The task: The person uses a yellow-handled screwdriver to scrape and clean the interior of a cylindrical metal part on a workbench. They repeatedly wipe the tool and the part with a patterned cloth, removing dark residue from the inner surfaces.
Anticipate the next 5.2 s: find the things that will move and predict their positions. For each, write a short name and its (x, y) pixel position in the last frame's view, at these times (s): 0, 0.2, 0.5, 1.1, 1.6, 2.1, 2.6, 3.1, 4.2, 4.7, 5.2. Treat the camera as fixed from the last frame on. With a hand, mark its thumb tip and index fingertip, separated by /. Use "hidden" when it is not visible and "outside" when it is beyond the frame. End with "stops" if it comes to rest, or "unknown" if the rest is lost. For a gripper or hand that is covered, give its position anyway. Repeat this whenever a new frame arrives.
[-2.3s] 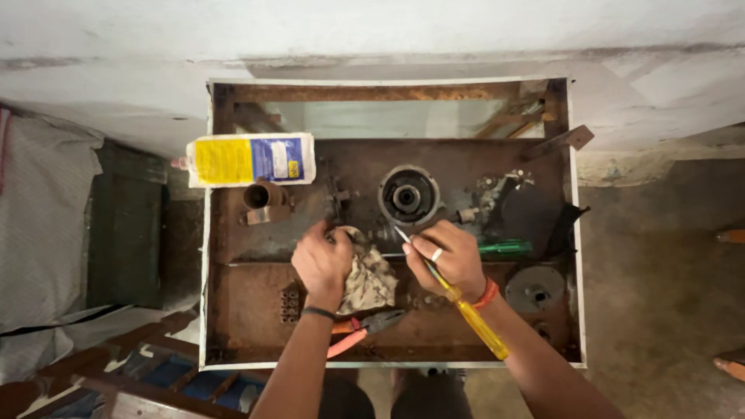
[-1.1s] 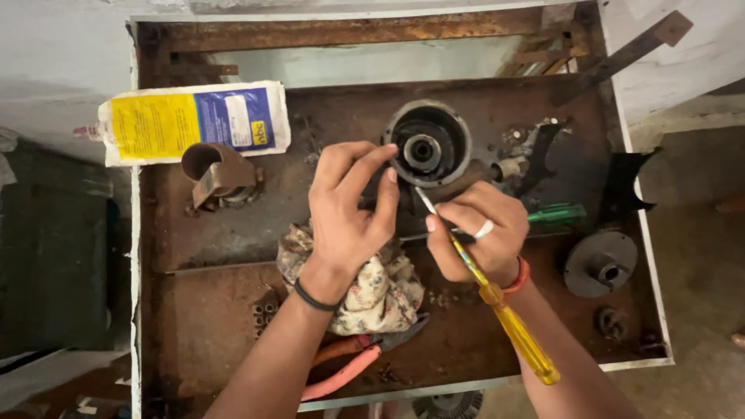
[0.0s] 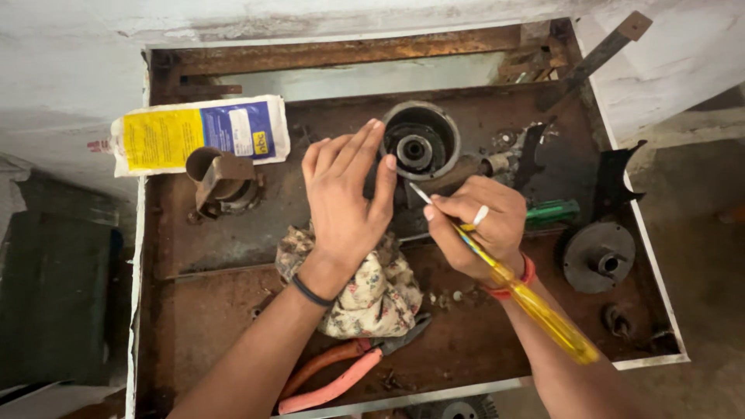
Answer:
yellow-handled screwdriver: (508, 279) (502, 275) (496, 272) (502, 277) (481, 273) (488, 262) (489, 258) (534, 248) (516, 253) (525, 258) (511, 263)
left hand: (389, 160)/(379, 125) (384, 157)/(374, 127) (365, 153)/(358, 121) (327, 154)/(329, 138) (318, 151)/(329, 140) (317, 153)/(327, 143) (316, 154)/(325, 147) stops
right hand: (436, 206)/(445, 210) (432, 201)/(440, 205) (428, 202)/(434, 202) (440, 197)/(447, 202) (430, 191)/(439, 200) (422, 202)/(428, 204) (427, 192)/(434, 195) (442, 189)/(453, 196) (432, 190)/(447, 196) (426, 190)/(441, 198) (427, 192)/(436, 193)

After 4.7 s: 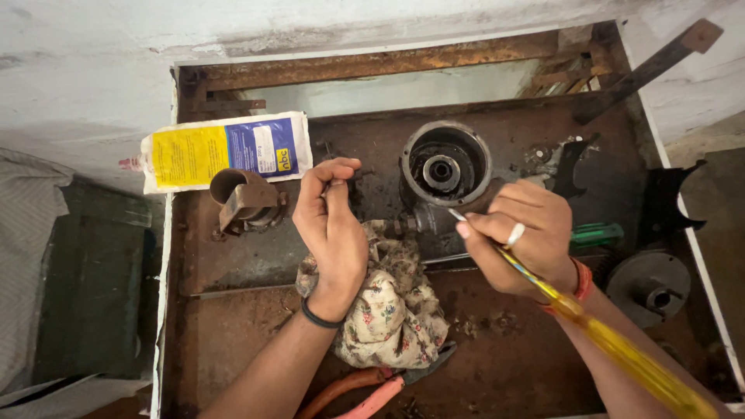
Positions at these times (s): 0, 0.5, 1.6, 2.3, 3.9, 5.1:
yellow-handled screwdriver: (566, 306) (548, 309) (537, 318) (586, 291) (603, 246) (566, 147)
left hand: (336, 181)/(347, 177) (337, 179)/(346, 176) (339, 179)/(348, 177) (334, 176)/(344, 174) outside (424, 216)/(407, 106)
right hand: (450, 222)/(467, 232) (451, 224)/(461, 227) (471, 230)/(483, 232) (478, 204)/(498, 229) (506, 183)/(495, 218) (477, 138)/(474, 181)

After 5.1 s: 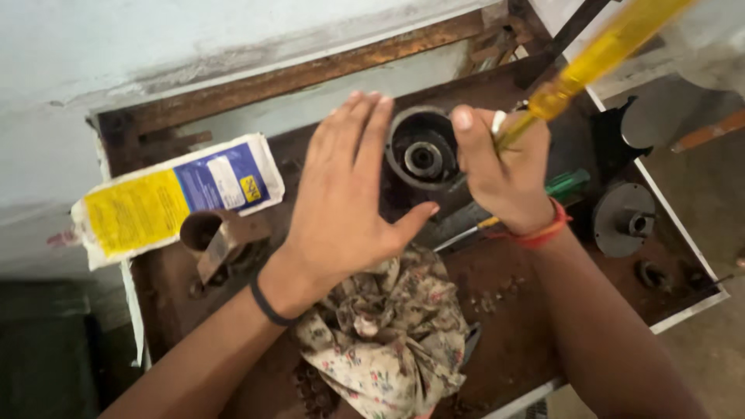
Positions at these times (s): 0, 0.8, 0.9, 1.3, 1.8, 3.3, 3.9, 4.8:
yellow-handled screwdriver: (548, 101) (593, 170) (595, 133) (564, 145) (552, 178) (563, 204) (566, 201) (559, 183)
left hand: (434, 205)/(389, 99) (422, 193)/(375, 128) (419, 191)/(376, 131) (357, 157)/(365, 134) (316, 159)/(343, 139) (341, 168)/(374, 137) (344, 168)/(376, 136) (347, 165)/(378, 136)
right hand: (462, 115)/(465, 158) (480, 166)/(471, 151) (482, 152)/(474, 140) (464, 168)/(460, 165) (470, 187)/(473, 184) (446, 194)/(468, 195) (456, 179)/(475, 186) (471, 145)/(479, 139)

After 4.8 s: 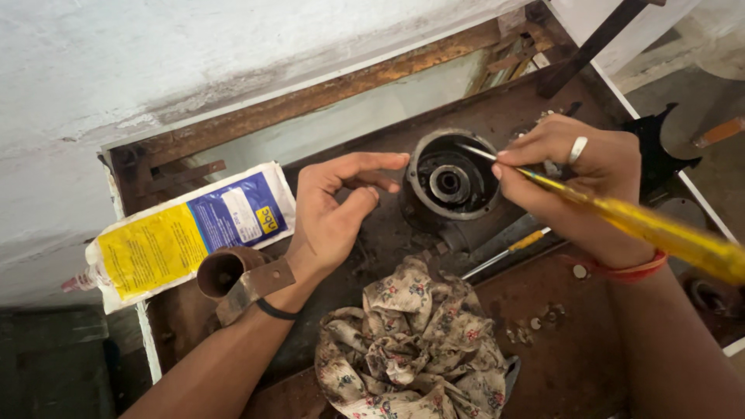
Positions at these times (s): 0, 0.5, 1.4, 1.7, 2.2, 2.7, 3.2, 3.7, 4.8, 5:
yellow-handled screwdriver: (611, 209) (607, 213) (617, 180) (609, 184) (619, 233) (648, 191) (599, 302) (574, 331) (668, 214) (673, 206)
left hand: (369, 193)/(401, 161) (368, 194)/(400, 161) (370, 193)/(402, 161) (370, 193)/(402, 161) (372, 195)/(401, 164) (372, 193)/(400, 162) (369, 193)/(399, 164) (371, 193)/(402, 165) (364, 186)/(383, 177) (365, 184)/(381, 180)
right hand: (505, 168)/(513, 161) (503, 167)/(513, 163) (524, 153)/(534, 155) (516, 156)/(524, 160) (509, 180)/(509, 164) (511, 226)/(525, 220) (470, 243)/(491, 247) (460, 246)/(488, 257) (526, 218)/(542, 220) (525, 220)/(543, 220)

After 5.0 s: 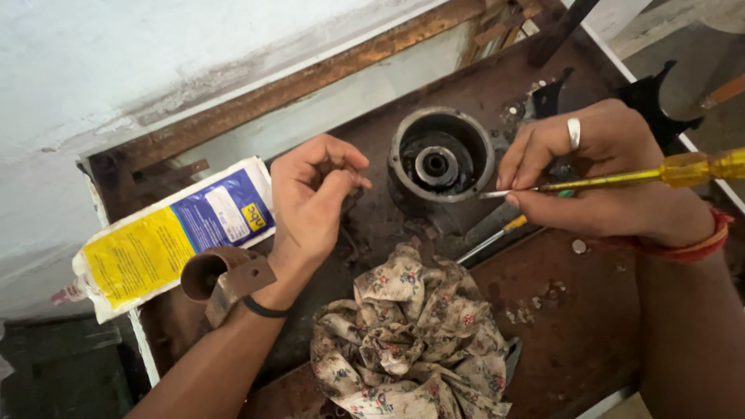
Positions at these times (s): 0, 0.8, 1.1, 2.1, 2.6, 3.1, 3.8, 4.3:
yellow-handled screwdriver: (663, 172) (625, 185) (621, 187) (622, 183) (626, 181) (642, 190) (607, 225) (632, 227)
right hand: (510, 198)/(529, 196) (498, 210)/(523, 207) (492, 212)/(519, 211) (491, 210)/(517, 211) (499, 210)/(529, 211) (504, 211)/(533, 210) (473, 223)/(503, 224) (474, 214)/(509, 217)

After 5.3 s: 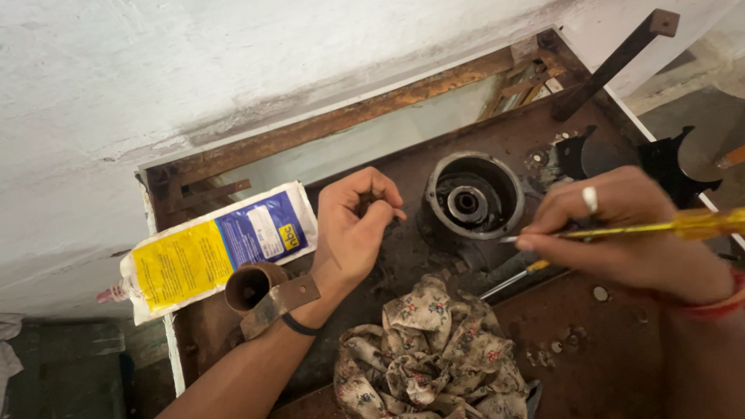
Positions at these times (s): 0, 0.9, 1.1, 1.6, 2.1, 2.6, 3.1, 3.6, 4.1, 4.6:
yellow-handled screwdriver: (672, 227) (670, 220) (674, 227) (667, 224) (665, 235) (675, 234) (669, 172) (721, 187) (649, 332) (598, 364)
right hand: (518, 248)/(530, 248) (522, 245)/(538, 248) (515, 247)/(531, 251) (514, 249)/(532, 250) (518, 252)/(532, 252) (517, 252)/(533, 251) (530, 237)/(533, 232) (561, 170)/(550, 158) (513, 240)/(522, 239) (494, 273)/(495, 265)

